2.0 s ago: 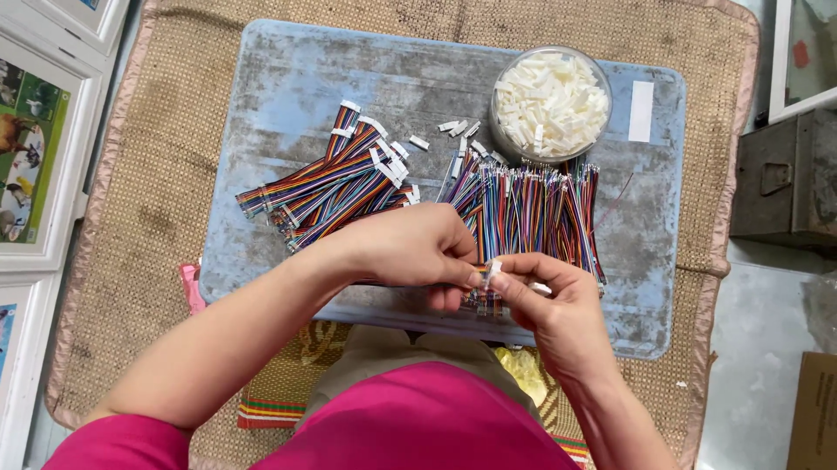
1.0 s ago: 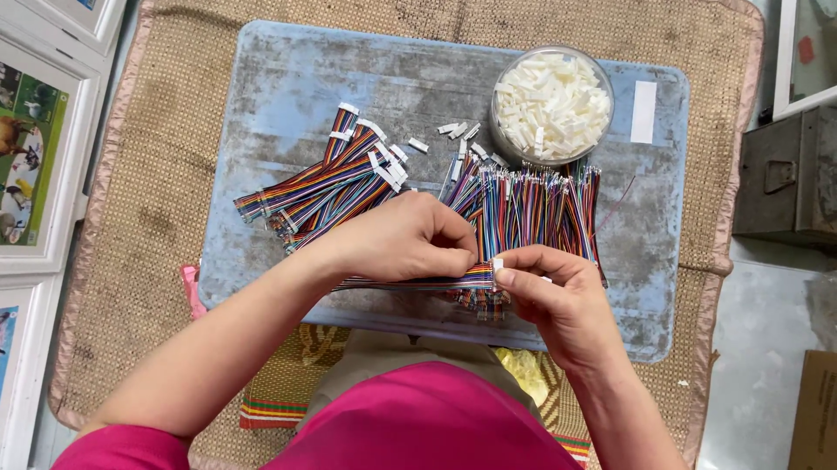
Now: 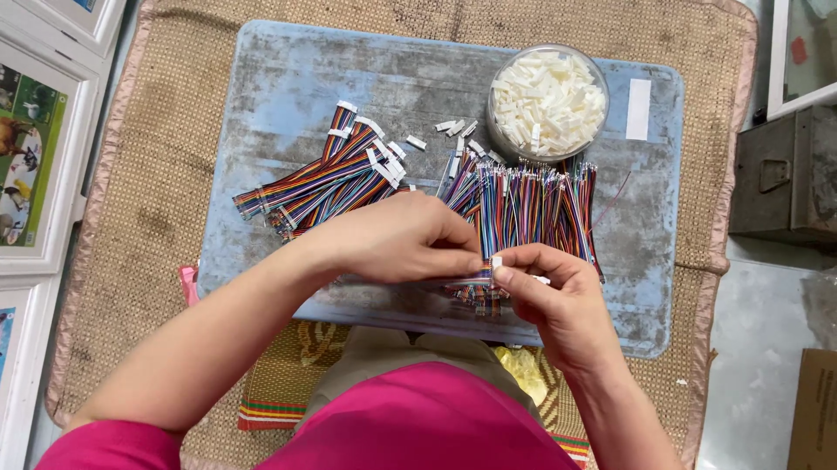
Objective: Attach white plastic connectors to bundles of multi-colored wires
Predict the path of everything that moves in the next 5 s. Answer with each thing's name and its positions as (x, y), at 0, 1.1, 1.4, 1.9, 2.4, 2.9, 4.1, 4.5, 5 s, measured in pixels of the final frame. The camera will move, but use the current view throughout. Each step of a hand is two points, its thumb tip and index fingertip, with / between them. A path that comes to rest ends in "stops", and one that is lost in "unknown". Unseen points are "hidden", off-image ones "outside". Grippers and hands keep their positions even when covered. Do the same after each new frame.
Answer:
multi-colored wire bundle: (412, 277) (382, 219) (343, 189) stops
white plastic connector: (497, 266) (452, 221) (432, 216) (402, 209) stops
multi-colored wire bundle: hidden hidden (580, 233) (562, 224) (515, 211) (484, 289) (441, 286) (441, 306) (433, 309)
white plastic connector: hidden hidden hidden hidden hidden hidden (522, 260) (494, 271) (487, 276)
handful of white plastic connectors: (541, 279) (543, 259) (546, 269) (552, 288) (557, 309) hidden (532, 295) (522, 308) (530, 327)
left hand: (473, 264)/(467, 282) (437, 227)/(437, 235) (419, 205)/(417, 165) (556, 294)/(563, 308) (528, 237)/(537, 245) (534, 259)/(533, 268) (491, 274)/(499, 269) (485, 304)/(495, 300) (480, 306)/(490, 302)
right hand: (497, 276)/(494, 263) (501, 243)/(500, 237) (573, 278)/(597, 280) (566, 291)/(568, 307) (514, 292)/(525, 318) (558, 247)/(540, 262) (523, 258)/(506, 234) (502, 272)/(483, 238) (508, 291)/(494, 274)

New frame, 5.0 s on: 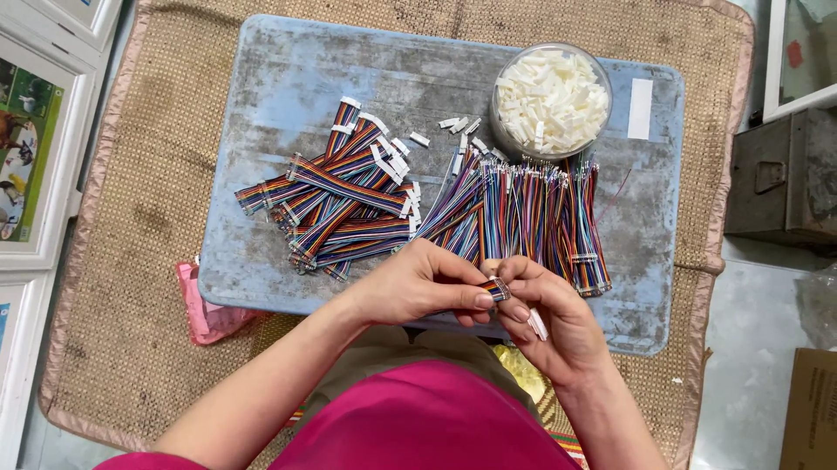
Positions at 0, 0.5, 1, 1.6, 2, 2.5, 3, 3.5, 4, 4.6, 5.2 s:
multi-colored wire bundle: (438, 305) (431, 304) (428, 295) (423, 290) (420, 290) (422, 292) (425, 286) (423, 284) (414, 273) (420, 276) (338, 177)
white plastic connector: (494, 273) (513, 278) (517, 286) (515, 277) (506, 289) (506, 286) (507, 278) (505, 278) (494, 268) (498, 273) (398, 141)
handful of white plastic connectors: (538, 324) (557, 291) (561, 294) (565, 297) (552, 305) (551, 301) (556, 300) (554, 298) (536, 293) (544, 289) hidden
left hand: (488, 302)/(498, 298) (492, 309)/(498, 307) (492, 308)/(496, 307) (491, 297)/(490, 299) (489, 302)/(488, 312) (483, 283)/(467, 294) (479, 286)/(484, 302) (481, 294)/(463, 304) (472, 271)/(464, 288) (473, 270)/(457, 280) (406, 185)/(405, 144)
right hand: (515, 287)/(501, 271) (519, 295)/(506, 281) (523, 303)/(508, 280) (514, 295)/(513, 274) (500, 299)/(499, 283) (506, 301)/(501, 288) (505, 290)/(504, 279) (505, 291)/(509, 282) (491, 275)/(490, 266) (497, 282)/(493, 271) (554, 280)/(568, 283)

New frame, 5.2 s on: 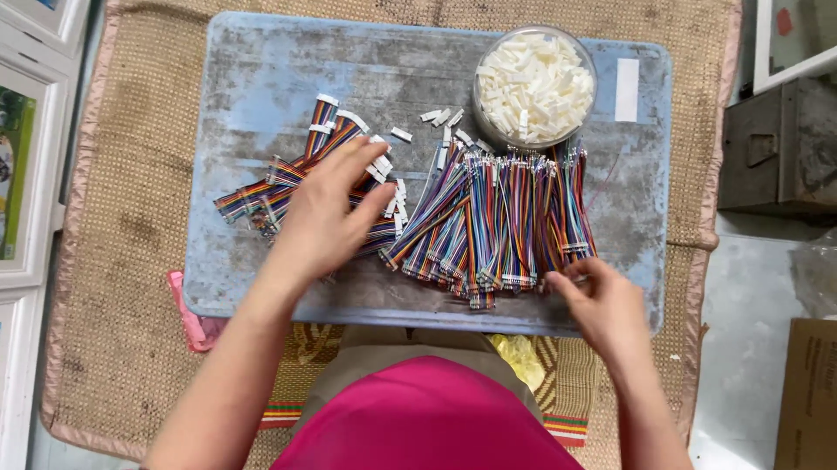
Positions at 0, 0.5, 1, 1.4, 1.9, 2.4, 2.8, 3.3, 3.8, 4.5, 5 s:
multi-colored wire bundle: (552, 228) (528, 230) (509, 210) (466, 236) (450, 301) (452, 300) (449, 295) (434, 274) (429, 304) (415, 298) (410, 294)
white plastic connector: hidden hidden hidden hidden hidden hidden hidden (512, 275) (488, 258) (489, 268) (492, 280)
left hand: (389, 188)/(387, 146) (531, 280)/(562, 265) (510, 282)/(517, 303) (460, 182)/(481, 190) (502, 270)/(505, 280) (501, 272)/(501, 286) (498, 264)/(507, 276) (481, 252)/(486, 256) (478, 298)/(484, 298) (466, 293)/(474, 293) (465, 297)/(472, 298)
right hand: (548, 274)/(563, 276) (565, 295)/(551, 301) (503, 285)/(498, 307) (486, 312)/(477, 326) (512, 232)/(497, 240) (510, 228)/(497, 261) (518, 237)/(488, 238) (523, 231)/(500, 209) (490, 268)/(479, 239) (494, 283)/(484, 270) (501, 291)/(484, 274)

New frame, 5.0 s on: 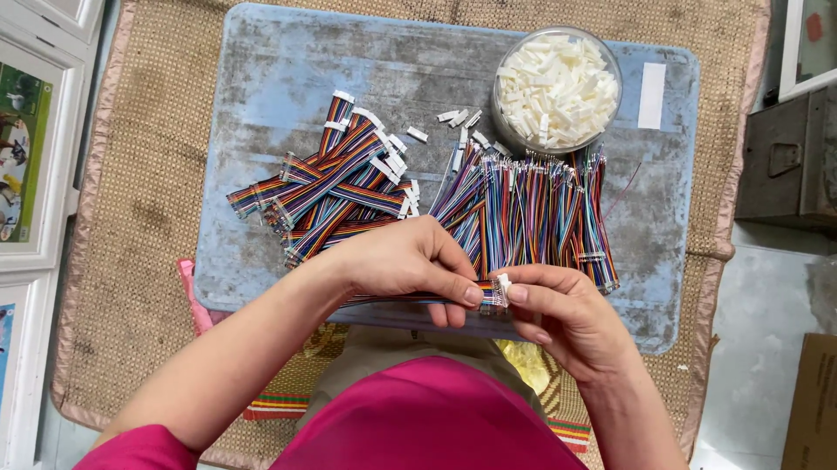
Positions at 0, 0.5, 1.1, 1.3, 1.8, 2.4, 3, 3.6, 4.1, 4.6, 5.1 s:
multi-colored wire bundle: (418, 296) (416, 292) (409, 286) (407, 288) (412, 274) (330, 192) stops
white plastic connector: (504, 286) (503, 282) (491, 281) (489, 284) (495, 268) (390, 156) stops
multi-colored wire bundle: hidden hidden hidden hidden hidden (570, 242) (572, 250) (568, 216) (494, 243) (482, 257) (463, 311)
handful of white plastic connectors: hidden hidden (540, 299) (538, 299) (536, 289) hidden hidden (563, 347) hidden hidden hidden
left hand: (476, 303)/(482, 303) (476, 296)/(480, 303) (481, 297)/(461, 310) (478, 298)/(467, 312) (471, 268)/(466, 292) (402, 199)/(401, 153) (505, 276)/(505, 269) (547, 275)/(542, 281) (500, 194)/(515, 208) (491, 185)/(510, 185) (519, 281)/(520, 296)
right hand: (511, 296)/(495, 278) (510, 294)/(500, 274) (489, 297)/(491, 280) (489, 298)/(491, 283) (491, 278)/(492, 267) (567, 282)/(582, 285) (583, 304)/(580, 324) (568, 301)/(534, 331) (501, 322)/(494, 336) (481, 337)/(466, 344) (534, 252)/(501, 247)

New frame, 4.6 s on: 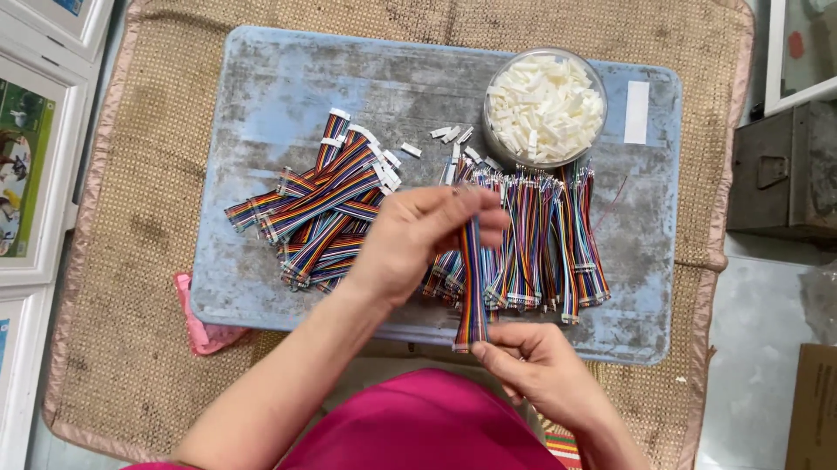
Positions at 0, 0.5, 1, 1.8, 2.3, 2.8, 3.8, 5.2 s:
multi-colored wire bundle: (472, 270) (454, 324) (455, 319) (431, 303) (425, 311) (418, 314) (411, 315) (405, 335)
white plastic connector: hidden hidden hidden (492, 285) (482, 282) (494, 300) (493, 316) (491, 320)
left hand: (478, 201)/(497, 201) (507, 294)/(508, 308) (501, 286)/(507, 297) (475, 292)/(486, 292) (474, 303)/(485, 309) (473, 321)/(467, 333) (469, 324)/(461, 335) (472, 338)/(455, 359)
right hand: (474, 350)/(458, 357) (521, 266)/(490, 261) (521, 263)/(498, 262) (504, 292)/(499, 243) (497, 294)/(485, 273) (500, 311)/(489, 290) (501, 322)/(486, 301) (497, 324)/(485, 304)

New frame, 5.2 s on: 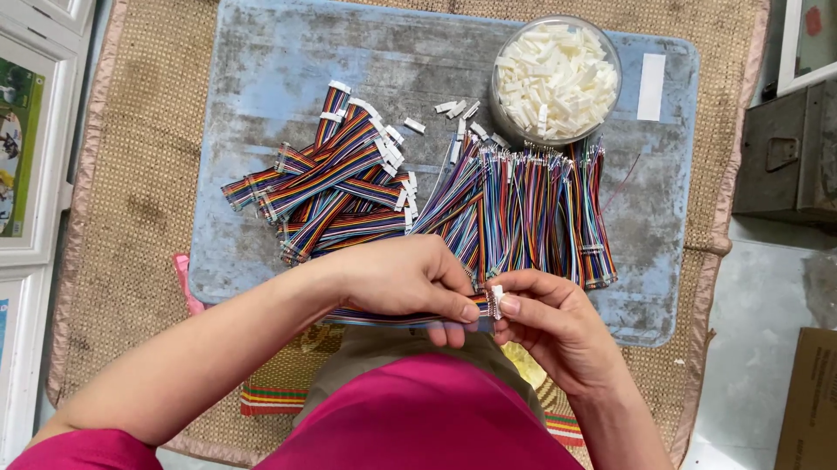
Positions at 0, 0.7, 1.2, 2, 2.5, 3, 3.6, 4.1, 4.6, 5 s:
multi-colored wire bundle: (409, 315) (410, 317) (426, 307) (425, 298) (425, 303) (426, 306) (433, 295) (439, 299) (414, 312) (407, 314)
left hand: (479, 318)/(461, 339) (479, 315)/(479, 328) (488, 295)/(489, 310) (484, 284)/(491, 295) (486, 289)/(485, 309) (488, 287)/(487, 302) (490, 282)/(497, 288) (491, 278)/(498, 291) (472, 303)/(474, 314) (468, 309)/(468, 321)
right hand: (504, 305)/(491, 284) (497, 294)/(482, 289) (511, 281)/(502, 305) (513, 278)/(504, 305) (506, 276)/(498, 290) (502, 276)/(494, 279) (512, 267)/(499, 292) (515, 262)/(508, 293) (503, 297)/(491, 255) (505, 301)/(492, 277)

